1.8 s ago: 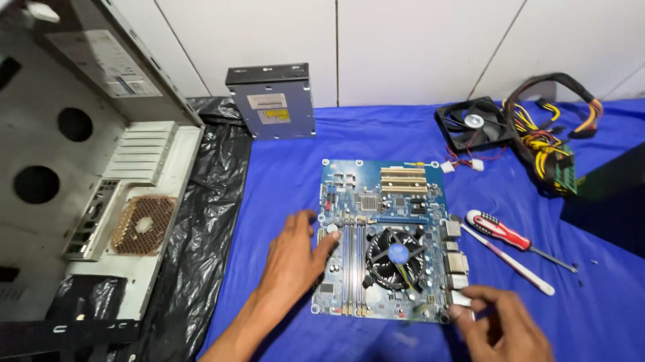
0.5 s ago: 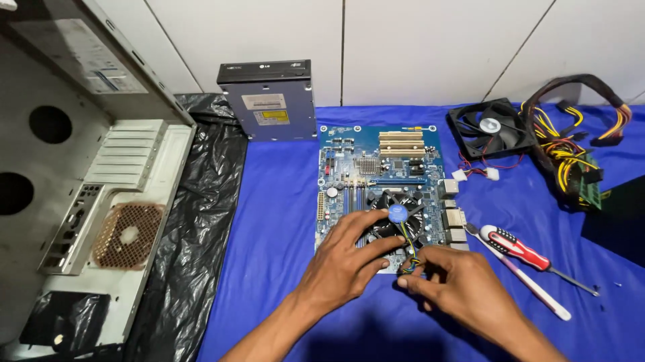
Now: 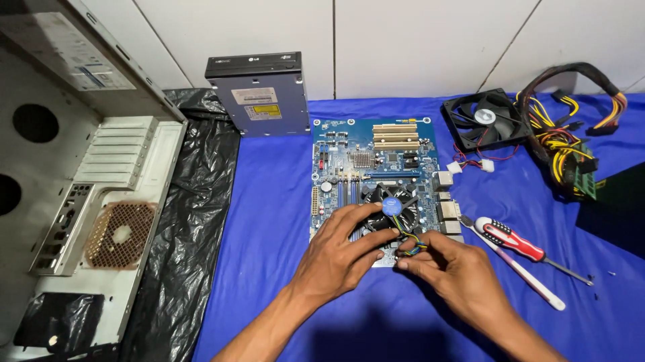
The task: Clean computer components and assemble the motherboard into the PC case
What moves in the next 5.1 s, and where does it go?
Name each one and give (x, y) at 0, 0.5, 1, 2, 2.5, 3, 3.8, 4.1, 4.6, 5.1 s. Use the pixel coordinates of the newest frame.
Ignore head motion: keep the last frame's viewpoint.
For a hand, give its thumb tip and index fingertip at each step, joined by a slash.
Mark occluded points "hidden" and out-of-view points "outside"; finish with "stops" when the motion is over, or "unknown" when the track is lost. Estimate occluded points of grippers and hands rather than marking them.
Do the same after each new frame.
left hand: (382, 250)/(392, 231) (380, 252)/(394, 235) (379, 251)/(395, 234) (372, 236)/(365, 230) (369, 239)/(363, 233) (368, 242)/(366, 241) (366, 240)/(362, 240) (367, 239)/(363, 240) (369, 240)/(365, 240) (362, 196)/(369, 188)
right hand: (399, 266)/(403, 254) (400, 263)/(419, 273) (400, 265)/(414, 270) (418, 234)/(421, 228) (418, 238)/(422, 229) (417, 240)/(421, 229) (416, 240)/(420, 229) (415, 242)/(424, 234) (414, 238)/(422, 240) (415, 196)/(400, 186)

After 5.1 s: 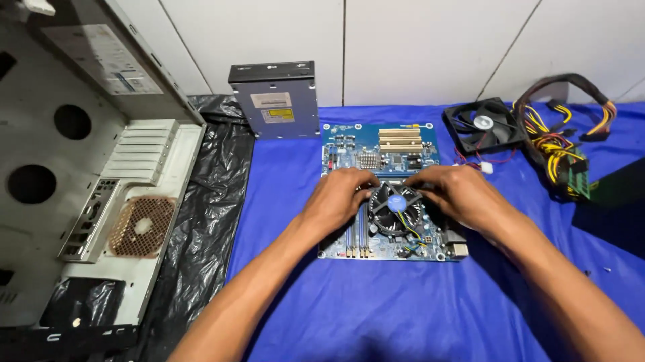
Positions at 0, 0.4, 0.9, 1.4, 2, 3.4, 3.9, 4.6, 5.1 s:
left hand: (370, 194)/(377, 186) (364, 187)/(379, 184) (366, 189)/(378, 187) (363, 189)/(379, 176) (368, 193)/(377, 184) (359, 192)/(376, 186) (360, 193)/(377, 186) (361, 191)/(377, 186) (325, 204)/(311, 195)
right hand: (420, 194)/(406, 184) (419, 190)/(407, 186) (422, 191)/(406, 187) (418, 189)/(410, 188) (422, 191)/(409, 191) (417, 186)/(413, 183) (415, 192)/(418, 189) (425, 194)/(420, 185) (446, 189)/(454, 186)

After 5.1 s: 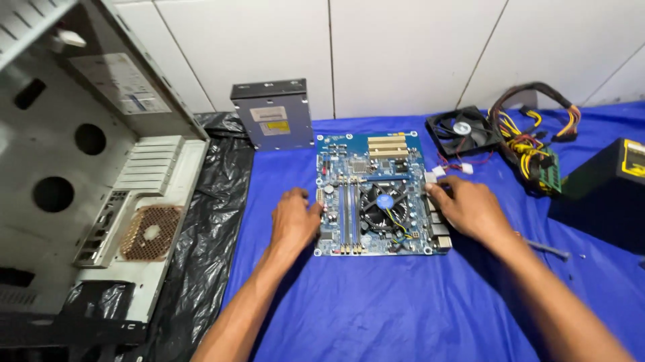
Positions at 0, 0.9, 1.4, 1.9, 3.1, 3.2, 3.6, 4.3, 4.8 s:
blue motherboard with CPU cooler: (375, 192) (376, 192) (370, 189) (369, 189) (515, 260) (532, 272) (528, 252) (523, 251) (513, 255)
LG optical disc drive: (273, 116) (273, 116) (273, 116) (273, 116) (466, 57) (522, 59) (588, 85) (606, 89) (598, 109)
left hand: (320, 205)/(307, 198) (323, 206)/(318, 199) (319, 210)/(318, 208) unknown
right hand: (429, 186)/(437, 185) (427, 198)/(438, 185) (430, 198)/(437, 183) (419, 205)/(437, 189) (621, 302)/(610, 261) (640, 317)/(627, 273) (597, 272)/(595, 244) (585, 261)/(599, 233) (574, 287)/(601, 250)

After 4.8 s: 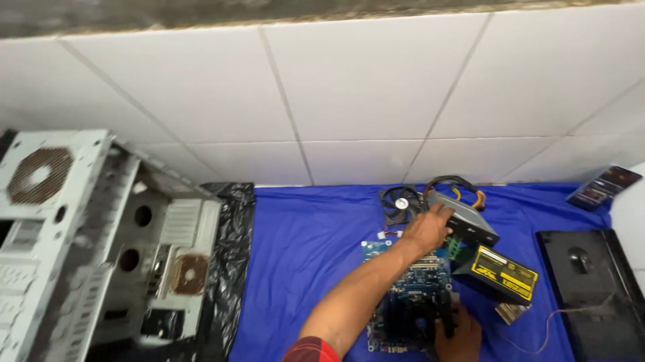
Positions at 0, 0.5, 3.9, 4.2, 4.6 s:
blue motherboard with CPU cooler: (411, 297) (398, 280) (416, 303) stops
open grey metal PC case: (101, 256) (101, 256) hidden (290, 262) (288, 263)
left hand: (449, 230)/(450, 212) (54, 328)/(41, 315) unknown
right hand: (438, 320)/(459, 299) (343, 304)/(343, 289) (385, 270)/(392, 266) (434, 310)/(449, 304) (446, 303)/(458, 313)

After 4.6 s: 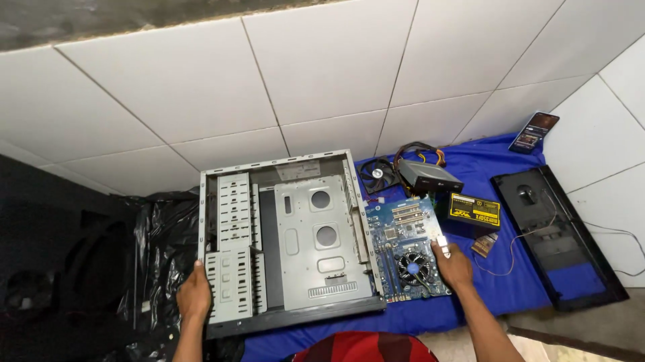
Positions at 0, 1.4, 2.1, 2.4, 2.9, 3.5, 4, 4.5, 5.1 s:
blue motherboard with CPU cooler: (407, 249) (293, 242) (305, 225) (307, 224) stops
left hand: (196, 263)/(203, 272) (250, 251)/(241, 248) (282, 234)/(269, 240) (292, 239)/(275, 234) (293, 239)/(274, 232) (281, 246)/(272, 235) (274, 234)/(277, 230) (275, 232)/(277, 234) (279, 240)/(279, 236)
right hand: (434, 244)/(445, 253) (331, 245)/(343, 241) (339, 252)/(344, 225) (347, 247)/(342, 225) (329, 256)/(329, 229) (342, 224)/(341, 221) (343, 218)/(344, 220) (343, 218)/(339, 208) (342, 217)/(338, 215)

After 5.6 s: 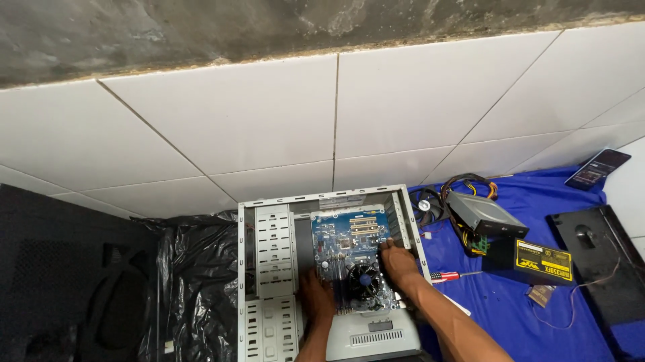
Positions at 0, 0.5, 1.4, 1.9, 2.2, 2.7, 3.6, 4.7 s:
red and white screwdriver: (450, 276) (450, 276) (450, 276) (450, 276) (451, 279) (488, 290) (412, 303) (404, 313)
left hand: (324, 282)/(314, 266) (323, 283)/(314, 270) (339, 301)/(315, 261) (361, 313)/(333, 270) (363, 315)/(334, 271) (365, 314)/(334, 271) (364, 321)/(334, 274) (364, 321)/(333, 275)
right hand: (394, 256)/(384, 253) (398, 259)/(386, 245) (389, 322)/(372, 310) (462, 305)/(444, 277) (448, 288)/(434, 271) (476, 292)/(496, 276) (408, 311)/(406, 291) (401, 320)/(396, 300)

